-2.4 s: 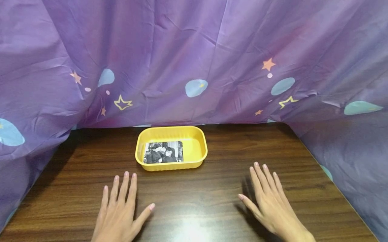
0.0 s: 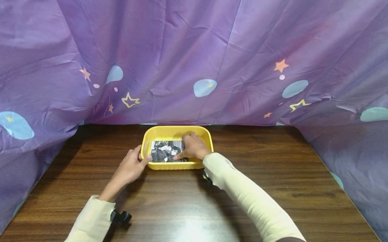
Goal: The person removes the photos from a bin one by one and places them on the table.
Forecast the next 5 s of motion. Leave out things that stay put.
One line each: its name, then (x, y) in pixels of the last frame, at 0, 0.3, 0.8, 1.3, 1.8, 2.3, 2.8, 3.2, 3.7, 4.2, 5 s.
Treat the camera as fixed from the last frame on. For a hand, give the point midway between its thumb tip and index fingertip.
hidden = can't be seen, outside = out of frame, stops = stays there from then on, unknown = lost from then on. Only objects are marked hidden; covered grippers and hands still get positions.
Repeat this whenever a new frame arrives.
black-and-white photo of an embracing couple: (169, 151) (170, 151) (170, 149) (171, 147) (184, 144) (194, 168) (197, 189) (197, 193) stops
right hand: (184, 150) (185, 149) (187, 143) (189, 136) (203, 134) (215, 158) (216, 179) (216, 183) (216, 183) (216, 180) (184, 144)

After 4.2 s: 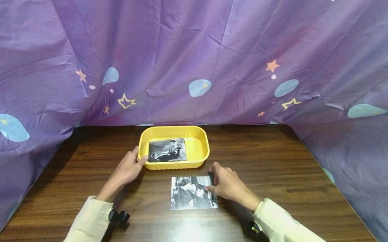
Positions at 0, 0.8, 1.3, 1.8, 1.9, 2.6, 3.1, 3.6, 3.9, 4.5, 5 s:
dark black-and-white photo of figures by curtains: (167, 150) (167, 150) (167, 151) (170, 150) (171, 149) (173, 148) (180, 137) (208, 133) (220, 133) (225, 141) (223, 148)
right hand: (212, 178) (180, 143) (178, 148) (182, 146) (183, 144) (187, 137) (195, 128) (226, 128) (238, 132) (240, 144) (237, 150)

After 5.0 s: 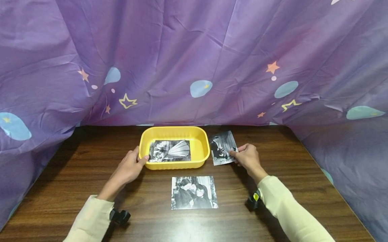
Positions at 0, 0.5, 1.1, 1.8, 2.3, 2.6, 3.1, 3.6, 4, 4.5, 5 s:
black-and-white photo of a woman in a long gown: (172, 151) (172, 151) (172, 151) (172, 151) (172, 151) (172, 151) (172, 150) (172, 149) (171, 147) (173, 143) (185, 138)
right hand: (237, 151) (238, 156) (238, 157) (221, 125) (190, 137) (185, 148) (185, 151) (188, 145) (190, 140) (191, 135) (205, 131)

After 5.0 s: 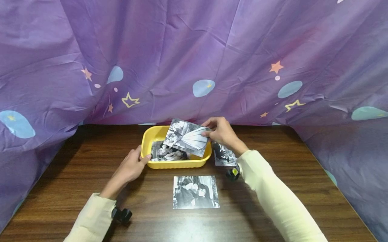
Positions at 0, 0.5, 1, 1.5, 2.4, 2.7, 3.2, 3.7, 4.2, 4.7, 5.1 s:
black-and-white photo of a woman in a long gown: (187, 138) (217, 136) (241, 137) (251, 144) (253, 152) stops
right hand: (207, 131) (236, 132) (258, 140) (267, 149) (268, 161) (268, 161) (267, 159) (242, 133) (199, 133) (187, 148) (187, 148)

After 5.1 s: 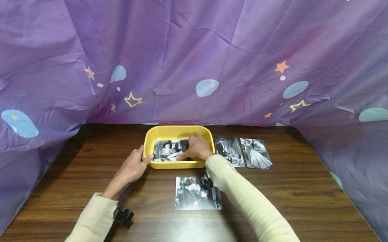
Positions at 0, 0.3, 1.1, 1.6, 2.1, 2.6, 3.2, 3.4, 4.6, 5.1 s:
black-and-white photo of a seated group: (173, 151) (173, 150) (175, 146) (183, 141) (201, 140) (229, 154) (246, 180) (247, 185) (245, 189) (244, 190)
right hand: (190, 149) (190, 147) (195, 137) (200, 131) (220, 131) (248, 145) (263, 170) (263, 174) (262, 179) (245, 147)

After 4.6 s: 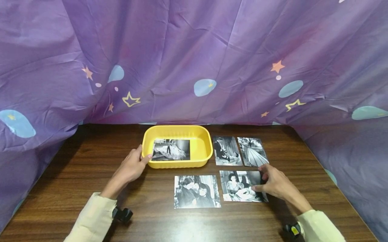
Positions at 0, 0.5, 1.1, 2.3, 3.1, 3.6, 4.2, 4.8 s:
black-and-white photo of a wide white dress: (171, 149) (171, 149) (171, 149) (172, 148) (180, 140) (203, 137) (247, 146) (280, 172)
right hand: (259, 177) (243, 145) (195, 134) (190, 143) (199, 131) (223, 128) (265, 136) (296, 162)

